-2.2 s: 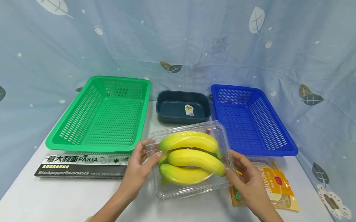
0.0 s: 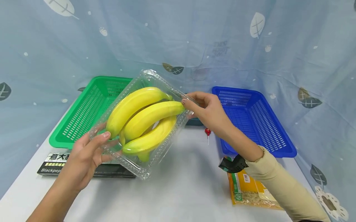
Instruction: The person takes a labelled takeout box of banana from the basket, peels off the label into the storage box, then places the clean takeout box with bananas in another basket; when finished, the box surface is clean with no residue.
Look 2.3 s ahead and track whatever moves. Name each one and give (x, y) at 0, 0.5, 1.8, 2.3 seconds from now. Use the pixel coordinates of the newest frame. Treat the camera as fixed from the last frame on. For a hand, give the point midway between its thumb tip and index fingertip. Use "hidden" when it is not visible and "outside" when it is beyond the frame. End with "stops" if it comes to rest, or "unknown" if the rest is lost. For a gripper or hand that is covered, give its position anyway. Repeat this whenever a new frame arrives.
clear plastic box of bananas: (144, 123) (131, 113) (105, 100) (105, 102)
left hand: (106, 129) (96, 122) (71, 111) (68, 111)
right hand: (181, 101) (170, 88) (138, 75) (134, 80)

